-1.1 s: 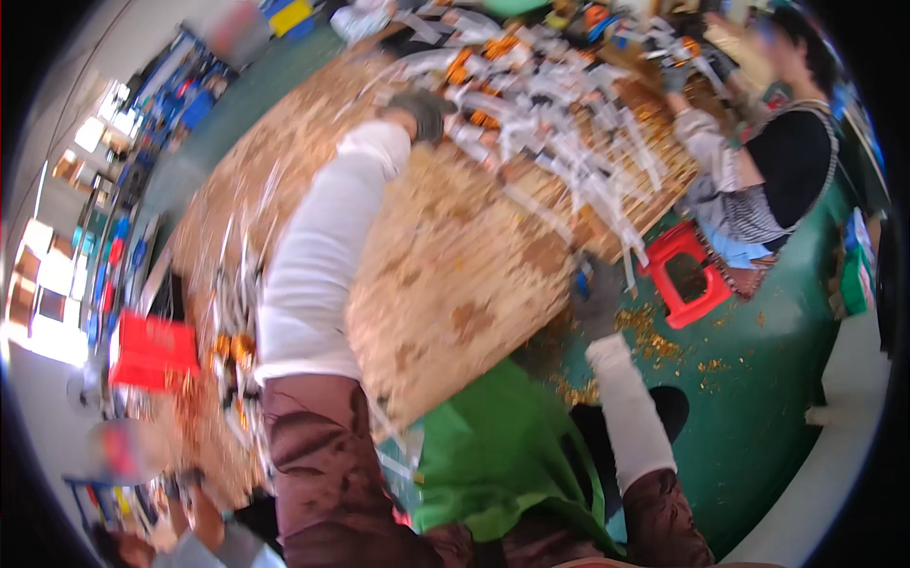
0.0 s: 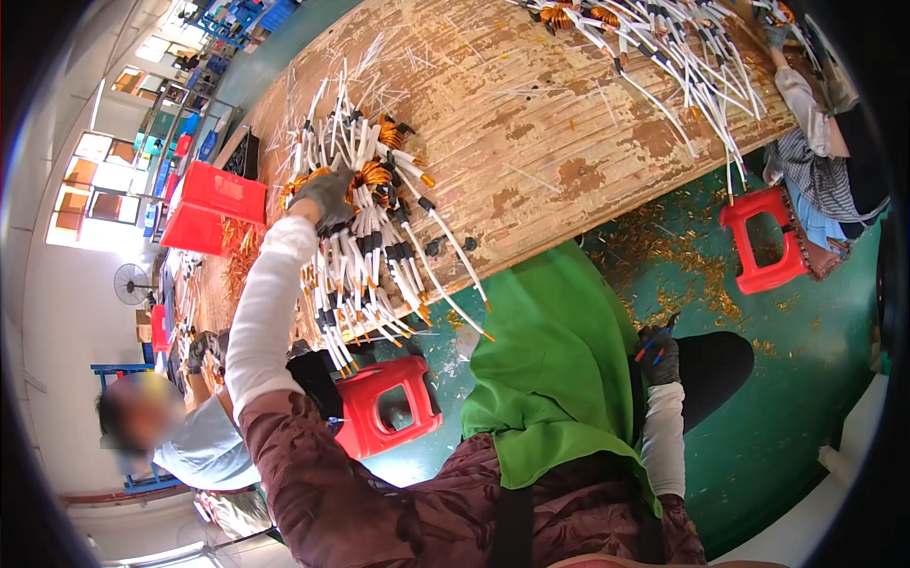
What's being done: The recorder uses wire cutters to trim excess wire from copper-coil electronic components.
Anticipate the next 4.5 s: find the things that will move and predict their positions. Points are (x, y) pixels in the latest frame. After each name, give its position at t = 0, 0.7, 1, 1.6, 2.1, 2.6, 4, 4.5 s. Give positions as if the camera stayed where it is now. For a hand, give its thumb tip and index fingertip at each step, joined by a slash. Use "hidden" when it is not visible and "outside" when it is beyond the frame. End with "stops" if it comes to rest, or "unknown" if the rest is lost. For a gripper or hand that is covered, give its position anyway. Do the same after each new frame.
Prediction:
blue-handled wire cutters: (655, 342) (651, 339) (649, 334) (646, 330) (674, 318) (679, 264) (679, 240) (653, 279)
copper coil with white leads: (303, 186) (329, 186) (345, 176) (497, 153) (556, 163) (565, 161) (571, 154) (555, 166)
left hand: (348, 206)/(350, 168) (352, 185)/(353, 150) (370, 154)/(363, 106) (492, 147)/(469, 134) (609, 208)/(627, 201) (653, 201)/(658, 201) (663, 217)/(664, 213) (651, 272)/(645, 240)
right hand: (659, 335)/(654, 331) (654, 334)/(650, 328) (650, 329)/(645, 326) (651, 324)/(642, 322) (660, 328)/(667, 313) (673, 291)/(698, 257) (677, 268)/(694, 227) (633, 312)/(649, 277)

